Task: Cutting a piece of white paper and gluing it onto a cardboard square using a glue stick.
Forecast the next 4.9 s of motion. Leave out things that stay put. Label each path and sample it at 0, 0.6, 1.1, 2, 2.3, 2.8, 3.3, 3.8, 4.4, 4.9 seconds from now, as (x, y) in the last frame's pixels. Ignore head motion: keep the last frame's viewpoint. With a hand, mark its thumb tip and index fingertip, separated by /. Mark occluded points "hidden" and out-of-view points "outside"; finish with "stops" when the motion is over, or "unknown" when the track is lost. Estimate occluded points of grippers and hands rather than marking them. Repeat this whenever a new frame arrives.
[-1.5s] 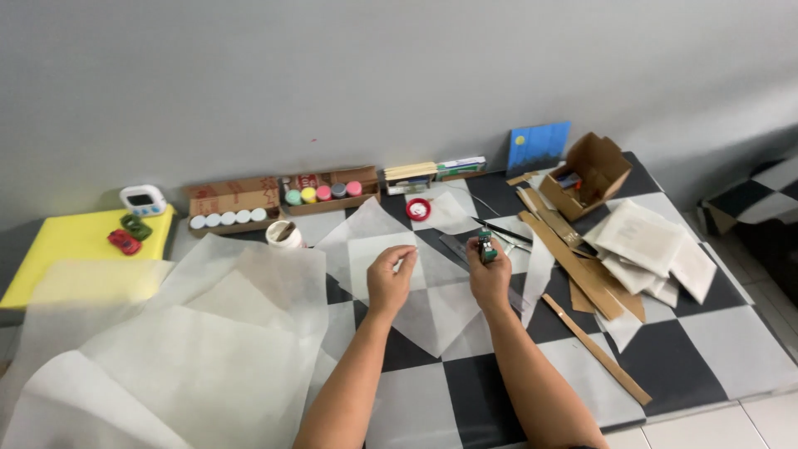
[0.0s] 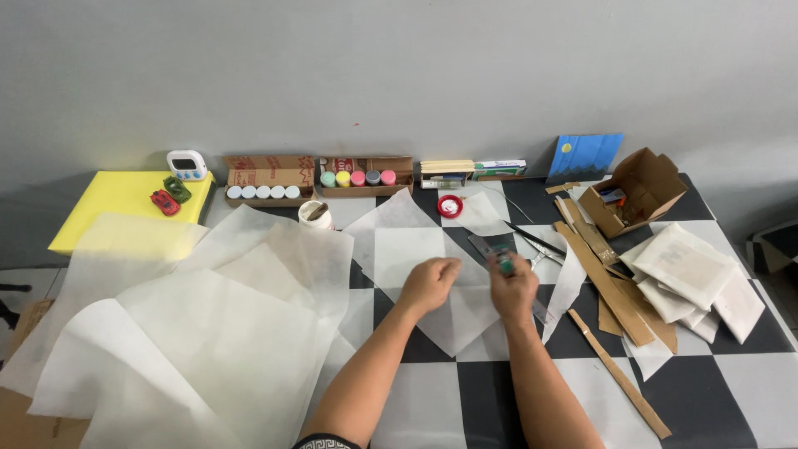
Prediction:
green and metal stapler: (504, 262) (508, 255) (512, 246) stops
cut translucent white paper sheet: (424, 268) (442, 301) (417, 280) (421, 281) (421, 281) (421, 281) (421, 281) (421, 281) (429, 284) (426, 289)
brown cardboard square: (633, 318) (633, 318) (633, 318) (633, 318) (638, 317) (647, 311) (663, 322) (525, 266) (438, 285) (419, 236)
left hand: (459, 262)/(460, 264) (424, 282)/(415, 253) (398, 254)/(396, 255) (486, 274)/(479, 284) (576, 319)/(580, 310) (603, 351)/(596, 313) (603, 361)/(595, 319) (473, 271)/(476, 264) (415, 321)/(394, 266) (409, 329)/(389, 266)
right hand: (490, 262)/(495, 262) (500, 265)/(515, 248) (502, 258)/(506, 245) (486, 277)/(490, 269) (614, 305)/(618, 298) (661, 345)/(671, 326) (699, 346)/(695, 331) (567, 269)/(567, 265) (441, 320)/(442, 253) (438, 245)/(439, 216)

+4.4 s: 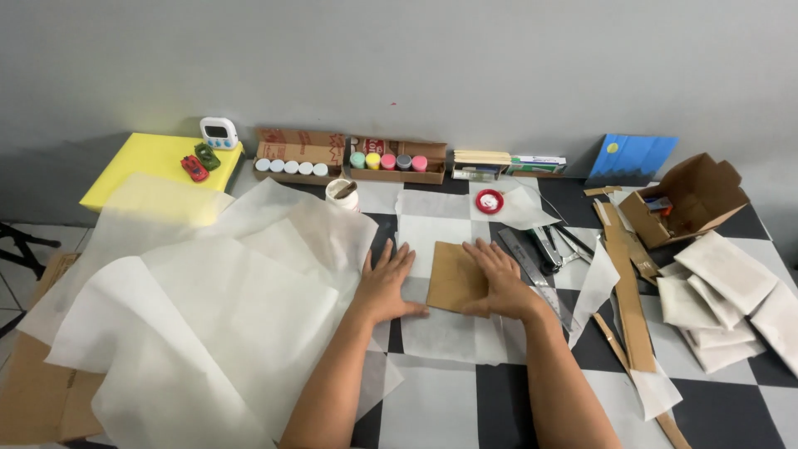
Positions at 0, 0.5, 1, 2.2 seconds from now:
cut translucent white paper sheet: (449, 277) (445, 281) (449, 303) (443, 311)
brown cardboard square: (459, 278) (441, 226) (433, 250) (432, 257)
left hand: (432, 312)/(414, 255) (426, 321)/(408, 255) (424, 294)/(407, 251) (428, 297)/(405, 245)
right hand: (458, 315)/(464, 246) (459, 238)/(463, 208) (456, 250)/(454, 239) (440, 278)/(439, 253)

